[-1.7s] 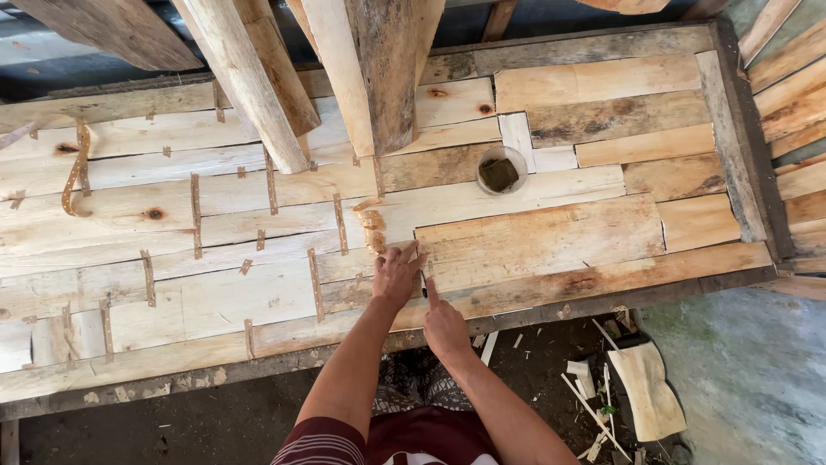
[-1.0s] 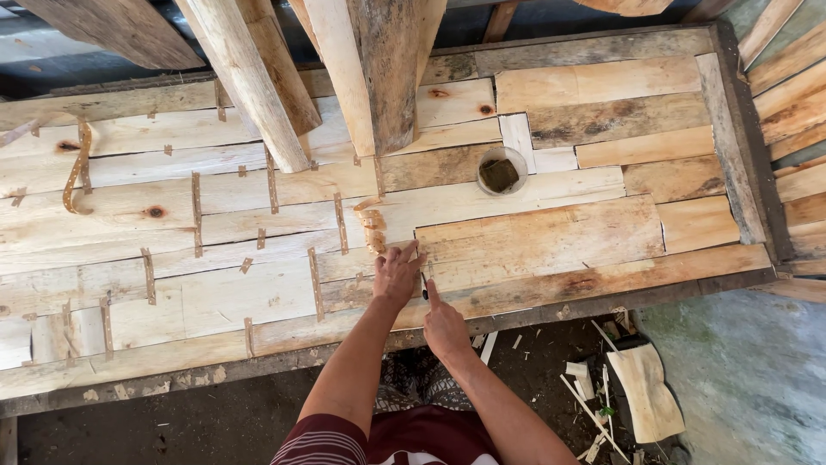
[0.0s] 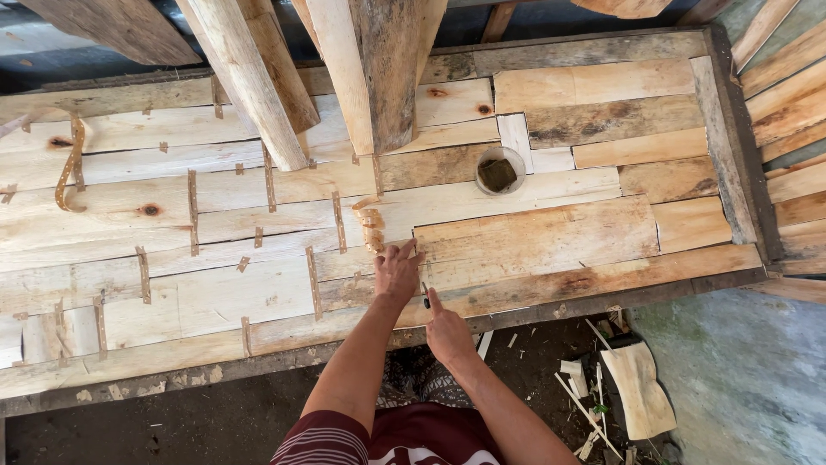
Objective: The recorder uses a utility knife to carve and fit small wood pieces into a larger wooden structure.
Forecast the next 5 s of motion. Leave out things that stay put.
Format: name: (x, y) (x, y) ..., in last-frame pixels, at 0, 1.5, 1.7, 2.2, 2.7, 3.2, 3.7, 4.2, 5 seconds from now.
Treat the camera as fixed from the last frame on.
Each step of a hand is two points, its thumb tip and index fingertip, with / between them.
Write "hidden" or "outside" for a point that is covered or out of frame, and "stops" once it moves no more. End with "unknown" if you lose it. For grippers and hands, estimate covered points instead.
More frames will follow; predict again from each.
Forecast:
right hand: (428, 324)/(436, 287) (438, 308)/(440, 276) stops

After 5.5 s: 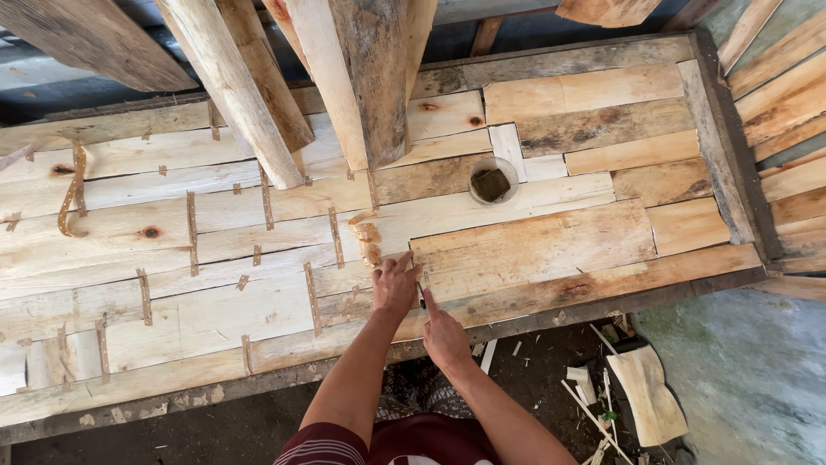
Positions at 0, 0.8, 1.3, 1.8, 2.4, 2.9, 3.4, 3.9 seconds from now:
red utility knife: (421, 296) (432, 301) (426, 294) (424, 294) (432, 311) (425, 293) (424, 303) (427, 305)
left hand: (411, 283)/(419, 269) (409, 294)/(421, 267) stops

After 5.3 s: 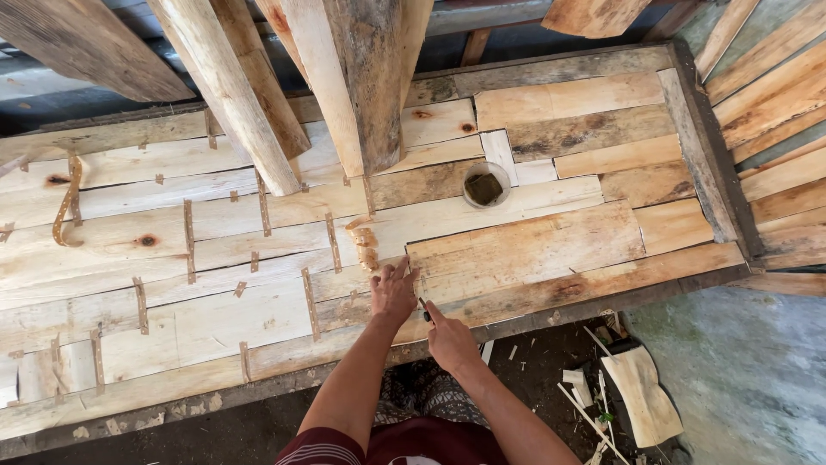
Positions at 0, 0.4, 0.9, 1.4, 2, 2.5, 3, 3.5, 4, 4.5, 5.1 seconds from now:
red utility knife: (425, 309) (425, 309) (428, 317) (426, 310) (424, 310) (426, 316) (429, 317) (438, 319) (483, 266) stops
left hand: (409, 302)/(416, 272) (410, 300)/(417, 271) (410, 300)/(417, 272) (410, 303)/(417, 272) (410, 301)/(416, 270) (413, 301)/(416, 270) (411, 301)/(418, 272) (409, 299)/(418, 273) (415, 293)/(415, 286) (412, 290)/(406, 291) (406, 284)/(404, 287)
right hand: (432, 328)/(432, 299) (431, 331)/(431, 300) (431, 336)/(433, 306) (433, 330)/(432, 300) (429, 327)/(429, 300) (430, 334)/(431, 304) (431, 333)/(431, 306) (442, 330)/(434, 303) (480, 280)/(485, 272) (452, 282)/(454, 270) (432, 300)/(429, 287)

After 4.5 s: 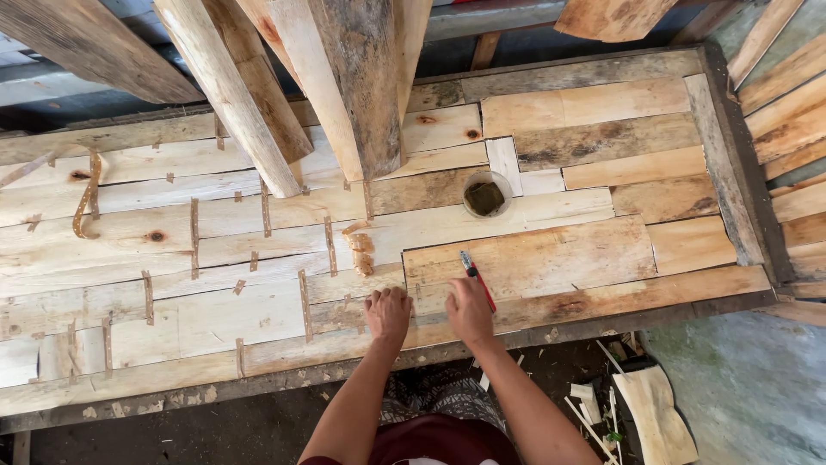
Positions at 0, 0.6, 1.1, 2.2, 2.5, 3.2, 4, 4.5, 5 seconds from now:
left hand: (410, 298)/(403, 299) (404, 292)/(402, 294) (405, 297)/(405, 295) (401, 305)/(403, 295) (386, 296)/(389, 284) (388, 298)/(388, 295) (403, 298)/(403, 295) (397, 300)/(397, 295) (397, 292)/(395, 294)
right hand: (449, 294)/(451, 281) (428, 310)/(426, 296) (415, 306)/(411, 301) (424, 309)/(419, 302) (420, 312)/(417, 304) (420, 315)/(421, 312) (430, 307)/(426, 303) (430, 307)/(427, 301) (434, 302)/(433, 294)

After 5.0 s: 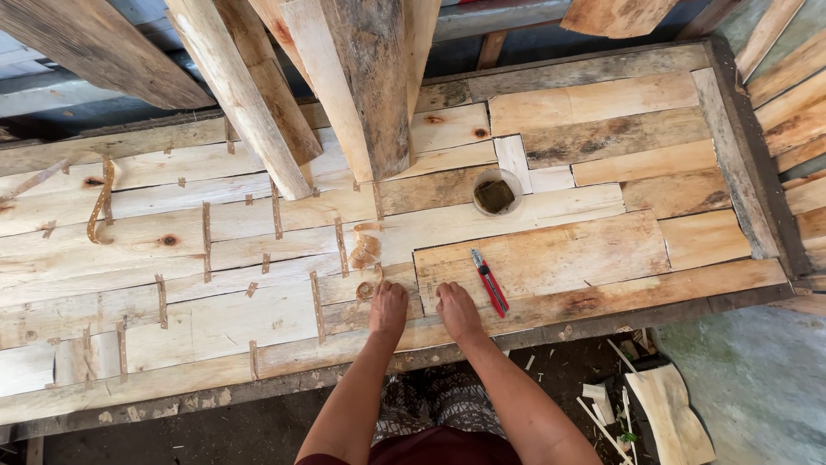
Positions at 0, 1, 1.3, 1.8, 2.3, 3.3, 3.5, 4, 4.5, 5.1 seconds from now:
red utility knife: (490, 283) (490, 283) (490, 283) (490, 283) (490, 283) (490, 283) (490, 283) (490, 283) (490, 283) (500, 256)
left hand: (404, 292)/(402, 294) (409, 294)/(408, 295) (426, 313)/(424, 317) (420, 319)/(418, 319) (420, 302)/(415, 299) (418, 295)/(415, 296) (418, 293)/(415, 296) (418, 289)/(405, 282) (423, 292)/(416, 271) (432, 293)/(417, 269)
right hand: (442, 301)/(440, 294) (451, 323)/(454, 322) (449, 304)/(458, 299) (452, 314)/(454, 309) (444, 315)/(446, 304) (443, 315)/(443, 306) (443, 314)/(443, 305) (446, 308)/(447, 300) (483, 266)/(503, 253) (502, 279)/(501, 252)

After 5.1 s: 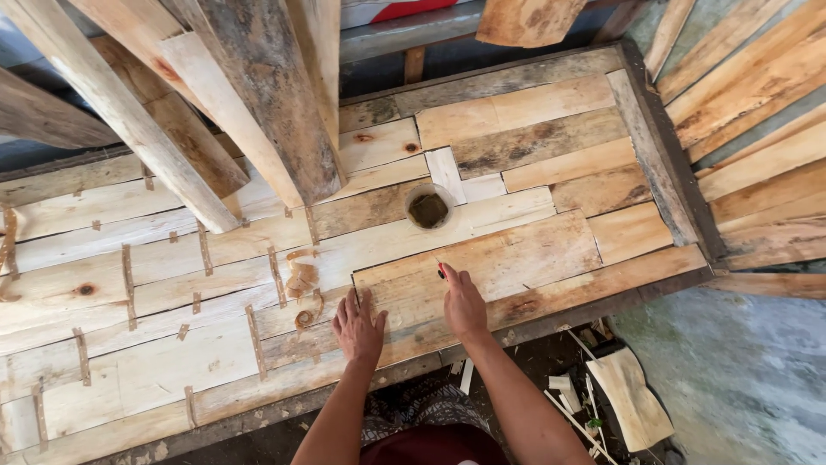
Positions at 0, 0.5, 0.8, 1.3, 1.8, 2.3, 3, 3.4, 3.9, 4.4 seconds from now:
red utility knife: (443, 271) (446, 269) (473, 265) (496, 224) (494, 226) (501, 224) (510, 220) (506, 228) (468, 264) (412, 274)
left hand: (385, 312)/(367, 290) (384, 312)/(368, 289) (385, 312)/(366, 287) (400, 298)/(378, 275) (405, 294)/(377, 266) (406, 297)/(378, 270) (408, 297)/(378, 268) (405, 297)/(379, 267) (404, 303)/(381, 268) (389, 309)/(384, 282)
right hand: (451, 291)/(448, 264) (454, 287)/(451, 262) (472, 278)/(475, 252) (491, 239)/(497, 229) (489, 245)/(500, 226) (494, 242)/(505, 224) (503, 238)/(523, 217) (504, 241)/(511, 228) (468, 275)/(472, 267) (421, 285)/(422, 277)

